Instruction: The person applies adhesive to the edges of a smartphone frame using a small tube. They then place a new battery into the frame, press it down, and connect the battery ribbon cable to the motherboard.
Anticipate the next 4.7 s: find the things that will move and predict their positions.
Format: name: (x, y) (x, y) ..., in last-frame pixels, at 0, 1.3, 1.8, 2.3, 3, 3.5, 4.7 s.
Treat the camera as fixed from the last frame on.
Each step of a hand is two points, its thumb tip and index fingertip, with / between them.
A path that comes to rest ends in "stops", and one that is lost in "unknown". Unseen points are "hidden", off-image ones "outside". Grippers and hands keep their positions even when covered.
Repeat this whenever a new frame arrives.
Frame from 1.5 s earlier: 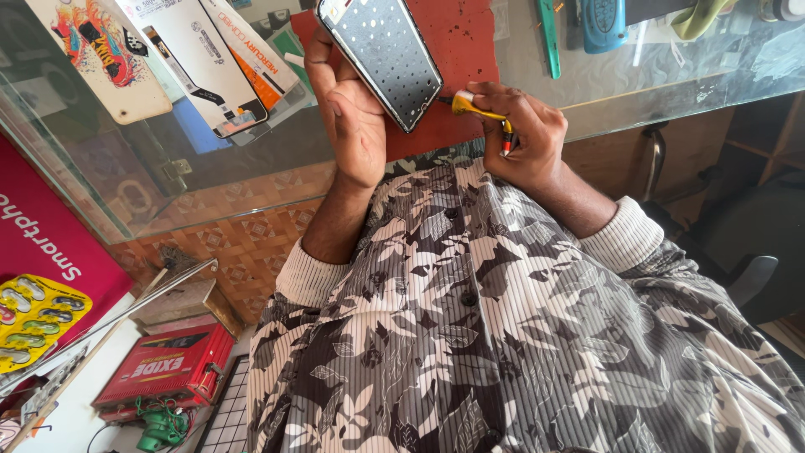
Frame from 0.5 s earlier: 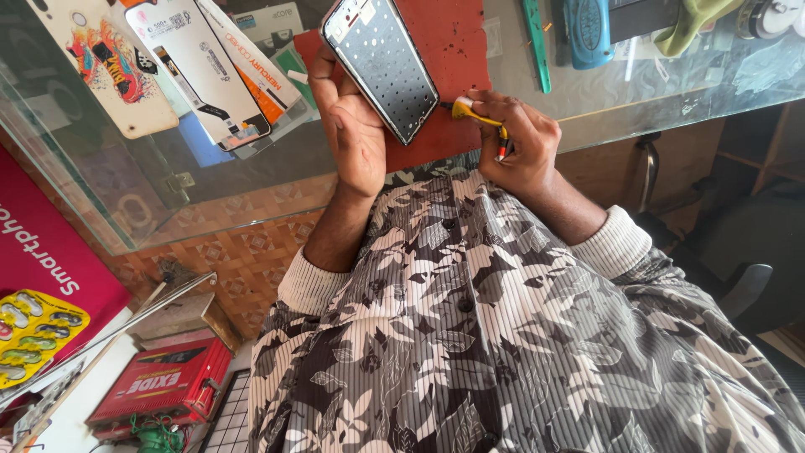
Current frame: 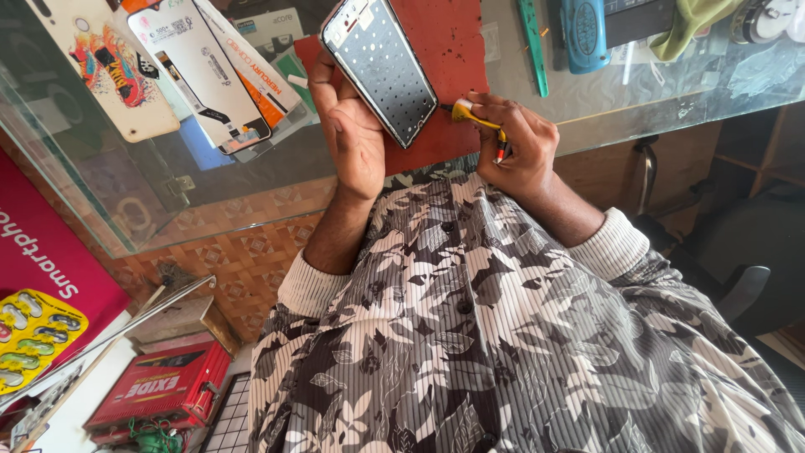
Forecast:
smartphone frame: (379, 68) (374, 68) (385, 78) (393, 92) (390, 95) (383, 92) (400, 89)
yellow adhesive tube: (483, 123) (487, 113) (531, 55) (464, 72) (466, 94) (463, 96) (480, 89)
left hand: (336, 124)/(331, 49) (324, 112)/(322, 42) (287, 79)/(337, 40) (283, 86)/(350, 41) (281, 88)/(343, 48) (277, 87)/(334, 51) (421, 67)/(387, 30)
right hand: (485, 116)/(479, 111) (489, 110)/(483, 99) (528, 58)/(529, 44) (459, 92)/(459, 54) (489, 169)/(473, 126) (505, 165)/(489, 143) (483, 85)/(522, 16)

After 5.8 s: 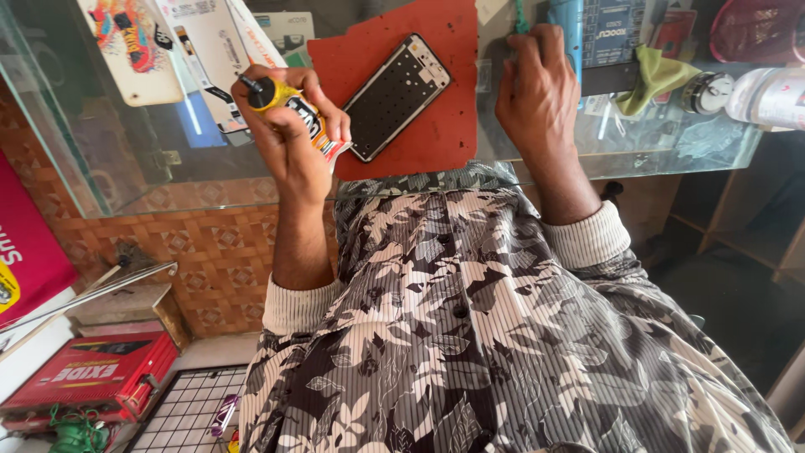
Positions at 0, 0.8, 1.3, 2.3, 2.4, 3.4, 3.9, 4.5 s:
yellow adhesive tube: (297, 113) (306, 100) (347, 122) (411, 146) (411, 146) (431, 111) (523, 13) outside
phone display panel with ribbon cable: (216, 57) (216, 57) (216, 57) (216, 57) (216, 57) (216, 57) (248, 59) (265, 49)
small white tube cap: hidden (414, 54) (395, 101) (483, 126) (482, 127) hidden hidden (556, 34)
left hand: (275, 114)/(282, 81) (309, 85)/(312, 64) (388, 107)/(392, 92) (430, 139)/(419, 128) (430, 138)/(417, 129) (448, 127)/(424, 72) (283, 94)/(215, 88) (309, 81)/(230, 52)
right hand: (510, 64)/(514, 42) (427, 122)/(427, 53) (404, 131)/(388, 111) (491, 131)/(494, 111) (490, 130)/(495, 111) (434, 125)/(453, 83) (523, 41)/(539, 13) (447, 94)/(449, 58)

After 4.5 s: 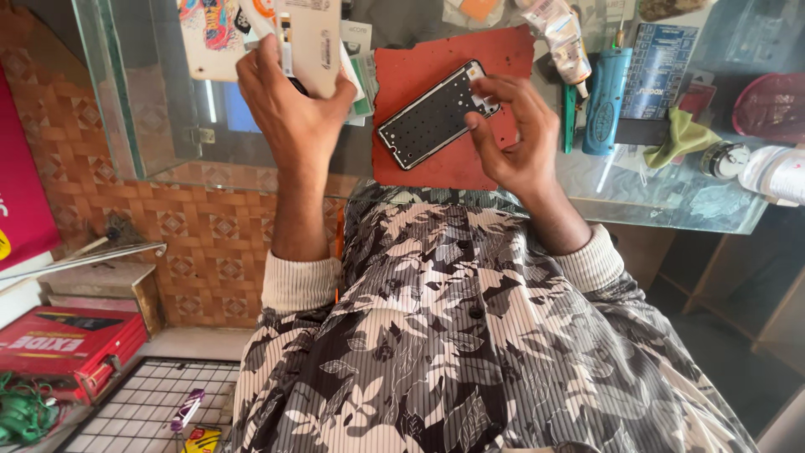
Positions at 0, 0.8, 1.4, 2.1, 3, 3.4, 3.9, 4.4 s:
smartphone frame: (438, 115) (438, 115) (436, 98) (452, 83) (440, 106) (436, 114) (448, 135) (439, 133)
phone display panel with ribbon cable: (309, 38) (554, 113) (551, 114) (583, 97) (630, 109) (722, 134) (558, 135) (550, 162)
left hand: (341, 77)/(273, 34) (366, 159)/(345, 130) (384, 130)/(378, 93) (446, 133)/(414, 47) (420, 147)/(401, 39) (413, 157)/(399, 43) (418, 181)/(414, 63) (414, 181)/(404, 60)
right hand: (471, 116)/(480, 83) (539, 123)/(538, 121) (540, 126)/(525, 100) (643, 103)/(566, 73) (602, 183)/(614, 76) (655, 211)/(732, 62) (546, 216)/(571, 106) (550, 223)/(560, 122)

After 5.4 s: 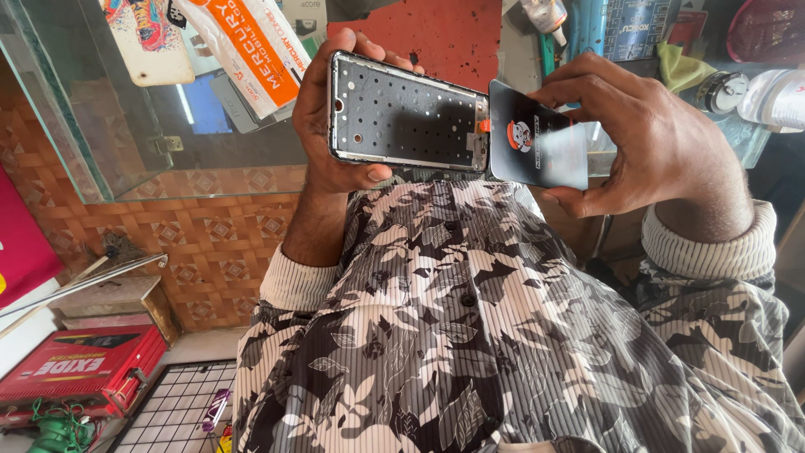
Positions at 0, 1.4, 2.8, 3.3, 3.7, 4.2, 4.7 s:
smartphone frame: (410, 115) (420, 121) (428, 147) (425, 151) stops
phone display panel with ribbon cable: (537, 138) (476, 128) (471, 149) (468, 152) stops
left hand: (389, 172)/(353, 40) (445, 179)/(421, 53) (459, 210)/(436, 72) (458, 218)/(435, 77) (458, 217)/(433, 76) (458, 218)/(433, 80) (459, 223)/(437, 85)
right hand: (556, 187)/(542, 92) (493, 186)/(490, 81) (490, 200)/(468, 116) (487, 205)/(465, 121) stops

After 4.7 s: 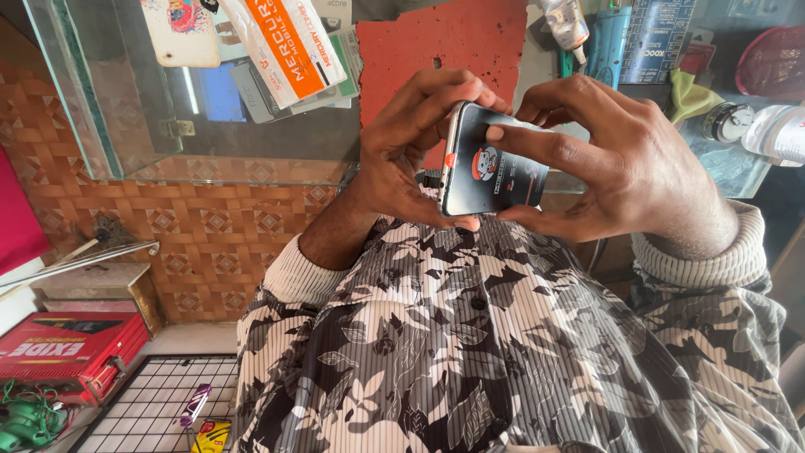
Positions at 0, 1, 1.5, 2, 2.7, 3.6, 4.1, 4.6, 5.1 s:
smartphone frame: (452, 157) (444, 145) (439, 138) (429, 124) (469, 134) (503, 141) (489, 140) (482, 154) (484, 120)
phone display panel with ribbon cable: (496, 162) (496, 154) (493, 148) (489, 138) (483, 136) (502, 159) (488, 145) (481, 160) (486, 129)
left hand: (478, 227)/(474, 89) (473, 225)/(464, 73) (472, 217)/(461, 65) (466, 202)/(452, 57) (458, 179)/(454, 57) (434, 226)/(465, 93) (475, 151)/(479, 128) (477, 167)/(479, 144) (452, 141)/(456, 111)
right hand: (507, 216)/(495, 130) (515, 207)/(494, 124) (515, 208)/(498, 118) (507, 205)/(490, 110) (524, 306)/(471, 138) (525, 163)/(532, 141) (511, 151)/(530, 135) (524, 144)/(524, 139) (666, 189)/(696, 81)

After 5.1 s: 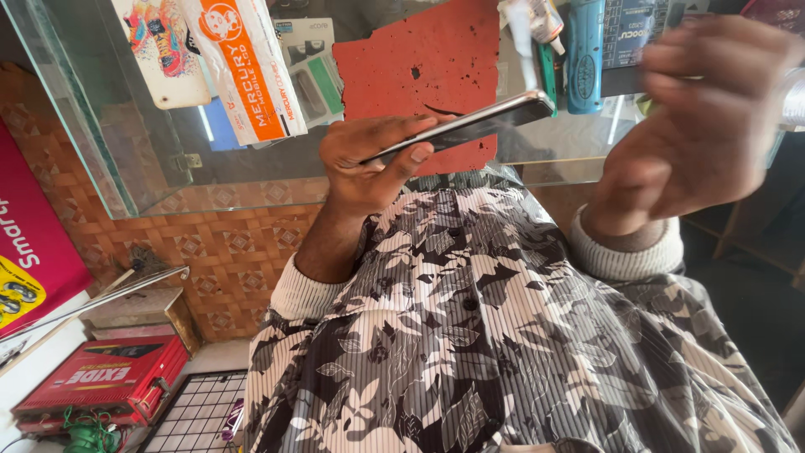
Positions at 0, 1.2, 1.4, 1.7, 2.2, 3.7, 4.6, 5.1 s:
smartphone frame: (455, 123) (462, 147) (461, 139) (442, 124) (446, 123) (428, 111) (410, 109) (394, 107)
phone display panel with ribbon cable: (459, 132) (462, 154) (463, 147) (442, 139) (445, 138) (433, 126) (409, 115) (394, 112)
left hand: (427, 147)/(426, 119) (429, 168)/(432, 142) (422, 162)/(423, 138) (383, 157)/(384, 129) (382, 156)/(388, 124) (430, 131)/(429, 117) (410, 95)/(404, 82) (385, 93)/(384, 85)
right hand: (622, 179)/(644, 66) (511, 159)/(581, 63) (514, 152)/(576, 33) (546, 154)/(560, 58) (520, 137)/(534, 113) (473, 126)/(489, 97) (466, 147)/(449, 81) (491, 149)/(517, 121)

